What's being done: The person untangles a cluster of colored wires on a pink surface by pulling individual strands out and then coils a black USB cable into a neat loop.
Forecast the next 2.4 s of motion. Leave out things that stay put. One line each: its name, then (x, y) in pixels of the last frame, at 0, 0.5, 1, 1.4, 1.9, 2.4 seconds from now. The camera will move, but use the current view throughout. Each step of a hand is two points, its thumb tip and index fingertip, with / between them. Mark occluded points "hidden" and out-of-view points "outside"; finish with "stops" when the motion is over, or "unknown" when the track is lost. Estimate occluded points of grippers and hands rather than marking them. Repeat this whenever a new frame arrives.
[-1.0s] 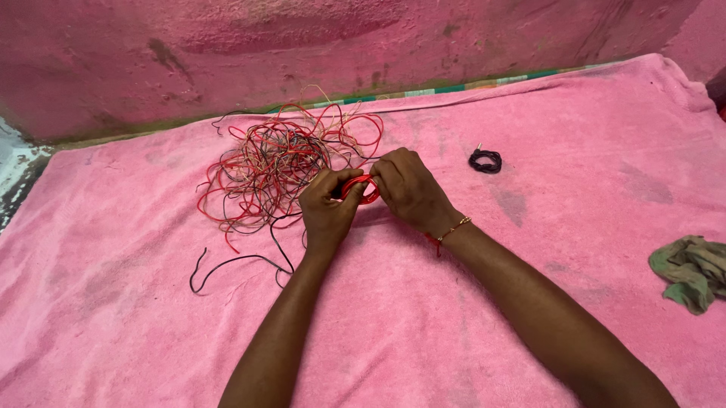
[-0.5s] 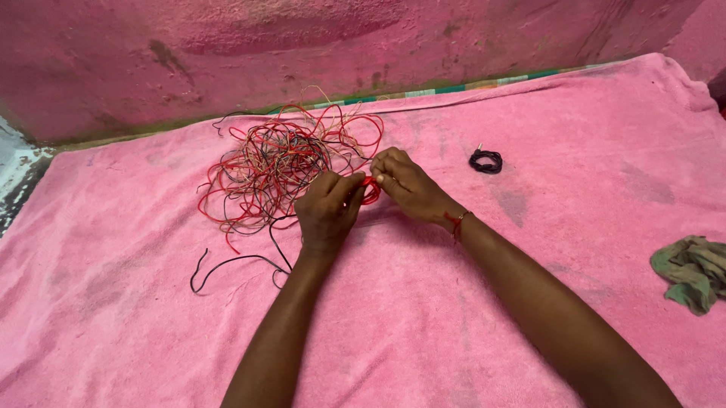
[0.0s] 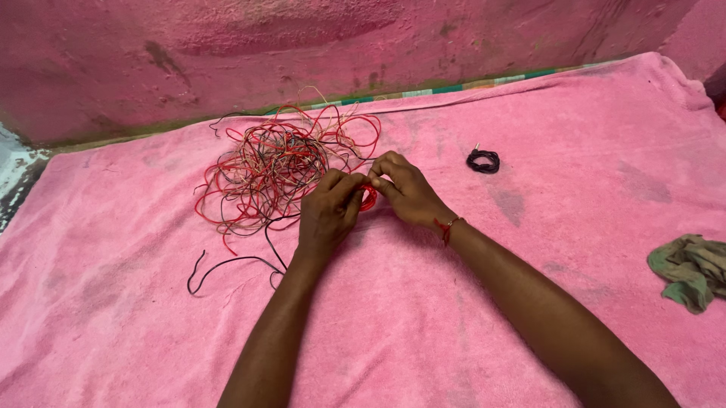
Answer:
small red wire coil: (363, 196) (360, 194) (352, 192) (351, 188) (366, 180) (367, 184)
left hand: (363, 188)/(366, 177) (357, 185)/(361, 174) (355, 183)/(358, 177) (355, 178)/(355, 171) (359, 186)/(360, 161) (361, 184)/(360, 166)
right hand: (371, 182)/(374, 180) (371, 183)/(370, 182) (374, 180)/(372, 176) (364, 184)/(365, 174) (381, 172)/(377, 164) (378, 177)/(372, 161)

